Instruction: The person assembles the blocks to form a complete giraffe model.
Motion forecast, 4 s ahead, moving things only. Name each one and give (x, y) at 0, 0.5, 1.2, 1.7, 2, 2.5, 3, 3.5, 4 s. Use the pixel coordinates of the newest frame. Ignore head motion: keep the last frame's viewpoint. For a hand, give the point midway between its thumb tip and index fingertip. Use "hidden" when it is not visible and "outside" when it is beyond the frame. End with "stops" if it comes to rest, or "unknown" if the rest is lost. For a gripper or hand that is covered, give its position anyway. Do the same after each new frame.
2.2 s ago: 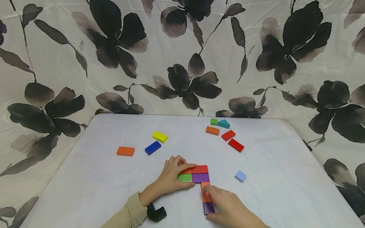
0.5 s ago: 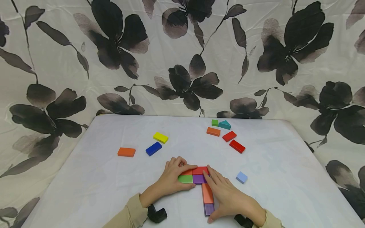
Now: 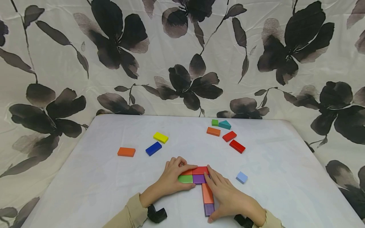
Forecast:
dark blue rectangular block: (153, 149) (153, 149) (153, 149) (153, 149) (153, 149) (153, 149) (153, 151) (152, 175) (168, 199)
left hand: (192, 175) (192, 175) (191, 174) (190, 174) (191, 174) (177, 159) (152, 156) (151, 179) (168, 202)

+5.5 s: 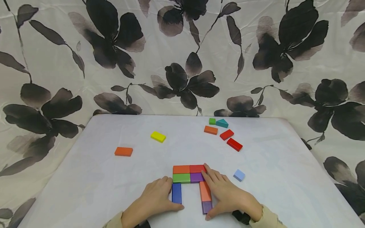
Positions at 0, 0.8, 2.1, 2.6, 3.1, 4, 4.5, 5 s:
left hand: (173, 195) (174, 198) (176, 185) (176, 184) (177, 184) (188, 174) (194, 174) (220, 175)

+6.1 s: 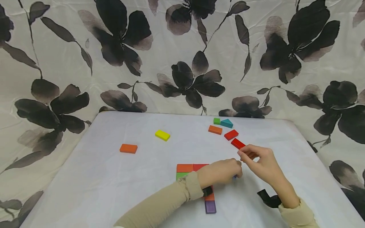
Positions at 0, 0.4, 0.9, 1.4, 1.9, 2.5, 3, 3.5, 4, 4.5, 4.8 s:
light blue square block: (236, 175) (194, 167) (163, 188) (171, 209) (179, 208) stops
left hand: (229, 178) (194, 170) (162, 189) (174, 203) (179, 203) (180, 199) (180, 199) (180, 198) (181, 197) (179, 172) (180, 170)
right hand: (233, 154) (212, 159) (202, 179) (202, 182) stops

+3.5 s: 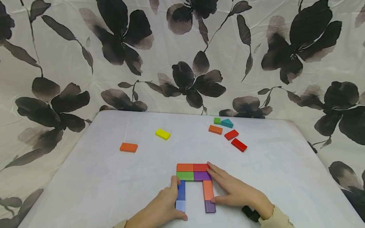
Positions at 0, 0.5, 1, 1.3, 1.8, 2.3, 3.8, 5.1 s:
red rectangular block: (239, 145) (239, 145) (239, 145) (239, 145) (239, 145) (239, 145) (226, 157) (216, 167)
left hand: (180, 198) (181, 197) (179, 172) (180, 170) (178, 170) (179, 171) (179, 171) (199, 173)

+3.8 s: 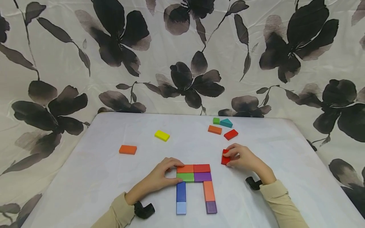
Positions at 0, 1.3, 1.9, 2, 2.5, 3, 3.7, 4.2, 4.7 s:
red rectangular block: (226, 157) (216, 167) stops
left hand: (179, 172) (199, 173) (197, 173) (194, 173) (182, 171) stops
right hand: (218, 159) (208, 167) (208, 167) (208, 167) (207, 167) (207, 167) (207, 167) (208, 167) (210, 154)

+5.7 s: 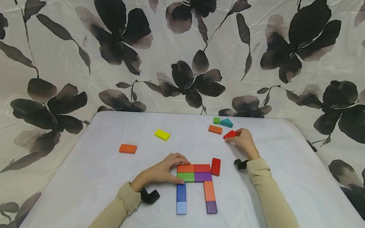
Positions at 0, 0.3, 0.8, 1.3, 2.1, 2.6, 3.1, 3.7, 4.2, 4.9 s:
red rectangular block: (230, 135) (226, 140) (219, 145) (215, 151) stops
right hand: (226, 135) (221, 139) (214, 143) (211, 147) stops

